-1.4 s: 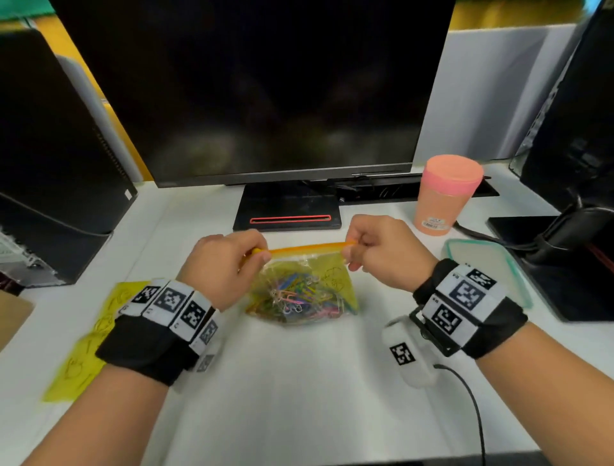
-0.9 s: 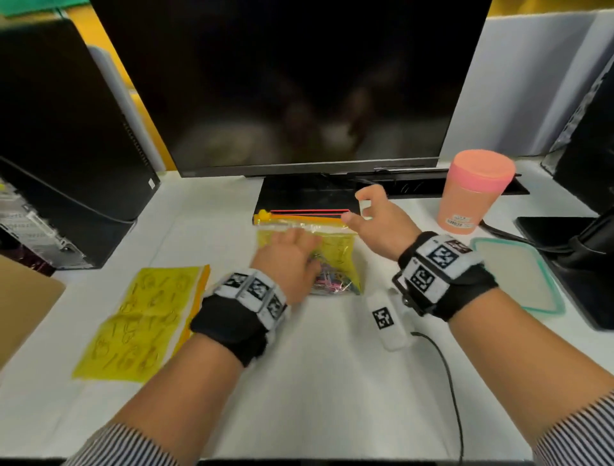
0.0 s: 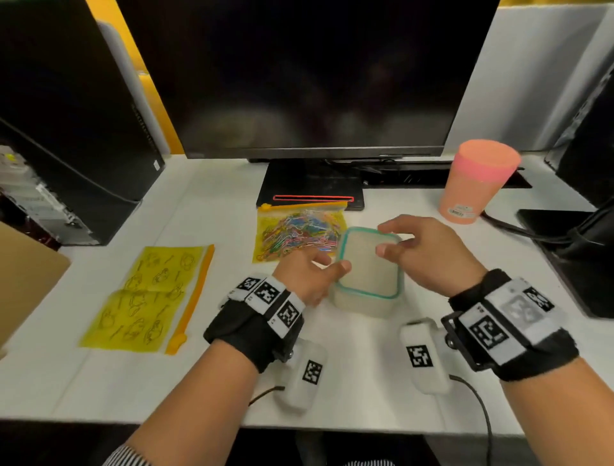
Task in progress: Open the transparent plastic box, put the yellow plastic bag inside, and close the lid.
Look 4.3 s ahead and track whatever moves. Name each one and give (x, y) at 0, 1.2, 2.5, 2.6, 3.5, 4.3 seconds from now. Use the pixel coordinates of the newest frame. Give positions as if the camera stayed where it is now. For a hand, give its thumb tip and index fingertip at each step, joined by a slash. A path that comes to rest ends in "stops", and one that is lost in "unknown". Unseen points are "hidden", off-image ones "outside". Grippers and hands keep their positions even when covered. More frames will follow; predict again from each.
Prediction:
empty yellow zip bag with printed drawings: (151, 298) (151, 298) (139, 278) (140, 280) (308, 255) (399, 248)
transparent plastic box: (367, 283) (332, 300) (338, 303) stops
clear box lid with teal rim: (369, 262) (335, 284) (407, 263) (408, 262) (375, 254) (375, 254)
left hand: (352, 260)/(335, 267) (316, 283)/(296, 282) (206, 292)/(199, 274) (209, 291)/(198, 276) (344, 225)/(346, 233) (374, 264)/(372, 258)
right hand: (375, 246)/(376, 227) (357, 279)/(363, 277) (416, 286)/(413, 288) (414, 301)/(407, 291) (321, 296)/(326, 227) (345, 304)/(392, 252)

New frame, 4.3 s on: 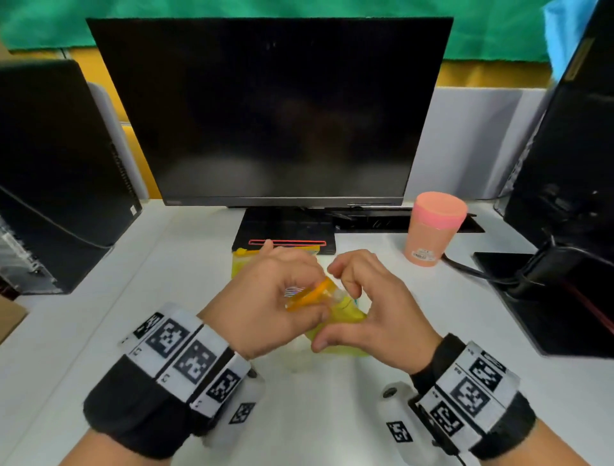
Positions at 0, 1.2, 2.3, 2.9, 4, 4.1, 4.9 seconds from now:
empty yellow zip bag with printed drawings: (328, 309) (316, 321) (328, 349) (328, 338) (311, 321) stops
transparent plastic box: (299, 354) (299, 354) (299, 354) (332, 331) (312, 333) stops
clear box lid with teal rim: (337, 302) (337, 302) (337, 302) (399, 280) (312, 309) stops
left hand: (336, 312)/(335, 305) (294, 308)/(293, 308) (324, 349)/(331, 347) (343, 380)/(321, 340) (292, 326)/(286, 283) (296, 315)/(283, 296) (285, 301)/(282, 330)
right hand: (310, 352)/(353, 299) (350, 301)/(350, 309) (320, 347)/(328, 324) (419, 271)/(421, 257) (342, 303)/(348, 293) (341, 302)/(345, 286) (345, 300)/(356, 314)

